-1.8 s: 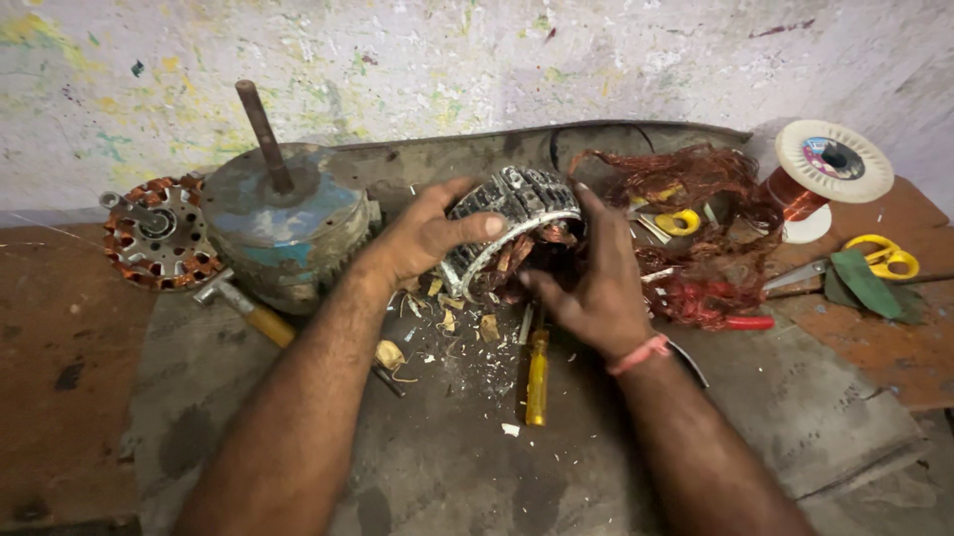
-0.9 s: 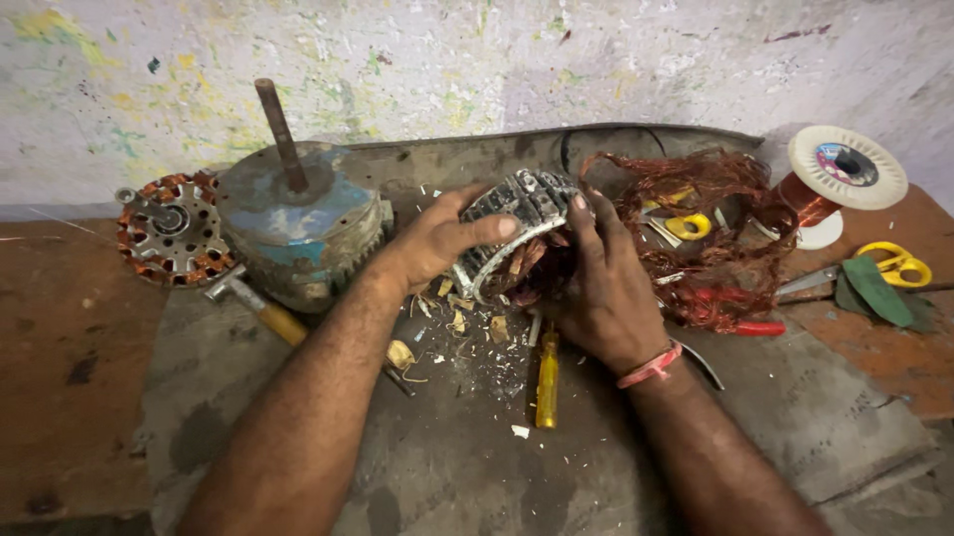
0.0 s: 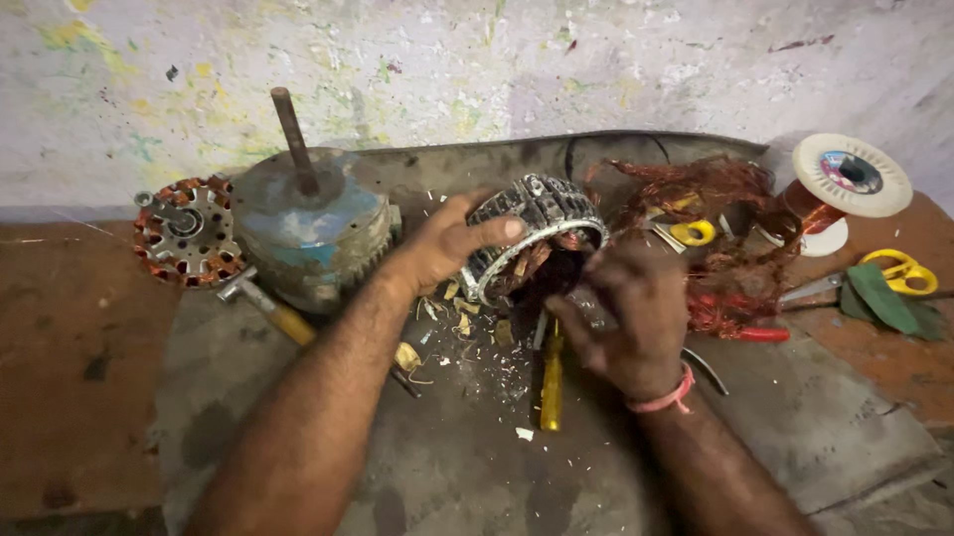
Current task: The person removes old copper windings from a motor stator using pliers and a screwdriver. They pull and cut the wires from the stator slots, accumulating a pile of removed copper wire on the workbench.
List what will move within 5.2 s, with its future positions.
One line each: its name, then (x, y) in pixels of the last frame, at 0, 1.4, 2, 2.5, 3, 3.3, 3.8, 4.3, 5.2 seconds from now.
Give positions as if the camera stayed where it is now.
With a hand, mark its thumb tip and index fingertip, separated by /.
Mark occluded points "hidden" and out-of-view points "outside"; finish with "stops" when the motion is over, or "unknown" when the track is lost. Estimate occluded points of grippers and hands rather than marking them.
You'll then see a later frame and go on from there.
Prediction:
blue-handled pliers: (686, 354) (686, 354) (641, 346) (645, 357) (638, 348) (606, 322) (571, 301) (572, 307) (574, 316)
left hand: (513, 227)/(491, 194) (546, 262)/(541, 173) (540, 255)/(540, 169) (540, 255)/(536, 167) (540, 256)/(536, 171) (543, 255)/(540, 170) (540, 254)/(534, 168) (540, 254)/(533, 167) (534, 258)/(537, 174)
right hand: (541, 306)/(576, 258) (525, 315)/(535, 306) (636, 362)/(671, 352) (643, 363)/(676, 362) (663, 400)/(646, 401) (635, 361)/(635, 337) (629, 325)/(648, 321) (608, 330)/(615, 322) (581, 344)/(586, 324)

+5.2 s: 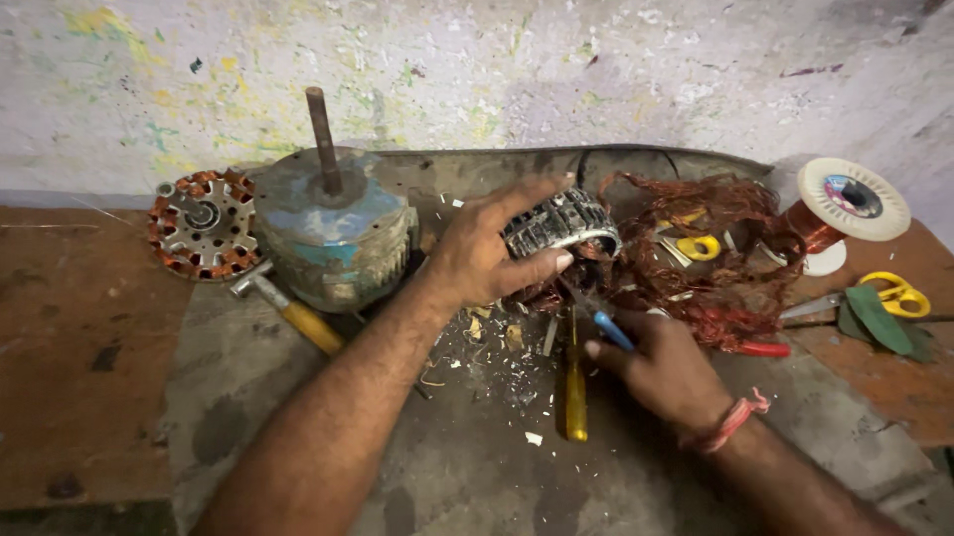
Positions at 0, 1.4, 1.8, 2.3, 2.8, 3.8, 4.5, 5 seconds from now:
blue-handled pliers: (605, 323) (605, 333) (603, 344) (614, 337) (606, 341) (596, 339) (605, 323) (593, 319)
right hand: (597, 351)/(599, 331) (597, 366)/(614, 350) (627, 374)/(618, 329) (605, 365)/(599, 341) (589, 372)/(605, 358) (587, 372)/(603, 354) (592, 341)/(591, 356) (585, 352)/(601, 352)

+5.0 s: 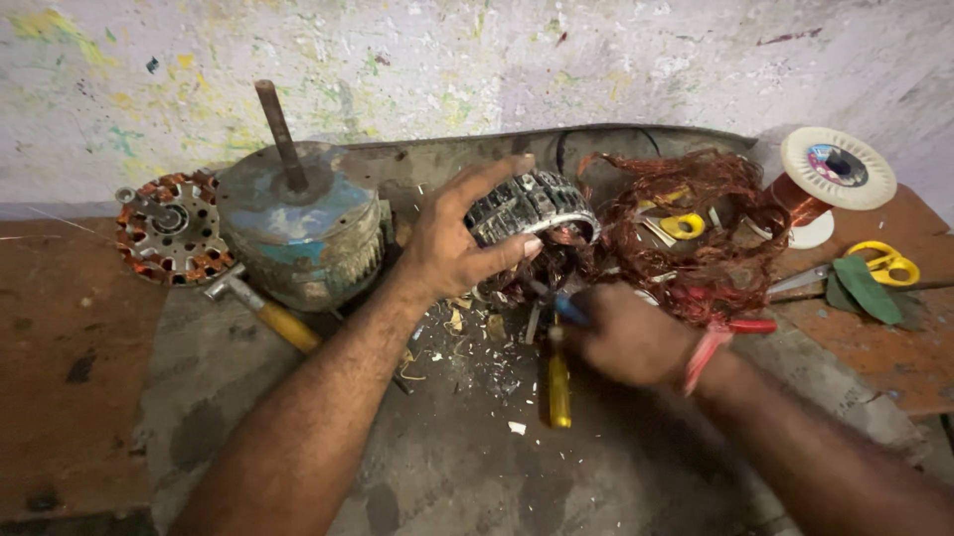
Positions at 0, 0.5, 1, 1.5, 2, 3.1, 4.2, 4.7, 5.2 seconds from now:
blue-handled pliers: (565, 305) (576, 306) (570, 304) (591, 310) (666, 333) stops
left hand: (529, 251)/(524, 164) (529, 240)/(521, 155) (534, 243)/(525, 158) (533, 243)/(519, 155) (529, 240)/(515, 161) (536, 233)/(522, 157) (545, 227)/(526, 152) (534, 240)/(510, 142) (508, 217)/(510, 166)
right hand: (567, 339)/(584, 338) (567, 332)/(568, 341) (560, 331)/(577, 332) (587, 340)/(602, 332) (563, 309)/(597, 237) (545, 245)/(563, 174) (557, 220)/(575, 163) (602, 266)/(642, 209) (559, 276)/(574, 260)

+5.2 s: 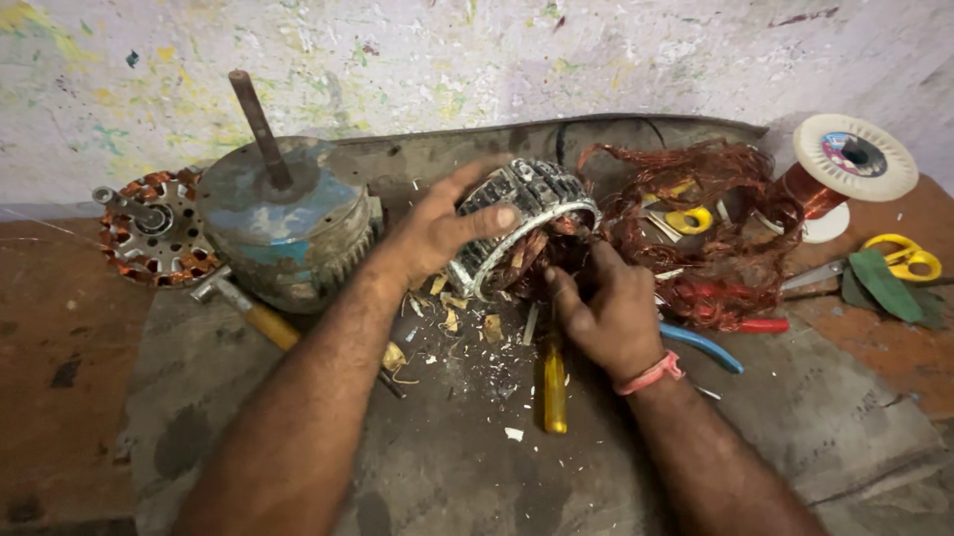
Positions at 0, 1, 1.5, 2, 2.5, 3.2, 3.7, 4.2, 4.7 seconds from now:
left hand: (500, 214)/(503, 159) (509, 212)/(483, 183) (502, 220)/(481, 178) (504, 222)/(512, 201) (499, 219)/(483, 182) (498, 223)/(493, 182) (506, 223)/(495, 175) (505, 221)/(506, 189) (502, 220)/(505, 180)
right hand: (556, 275)/(572, 258) (541, 291)/(554, 270) (529, 339)/(525, 294) (544, 296)/(549, 268) (550, 301)/(534, 265) (530, 281)/(540, 268) (547, 264)/(562, 273) (537, 299)/(598, 188) (566, 289)/(616, 228)

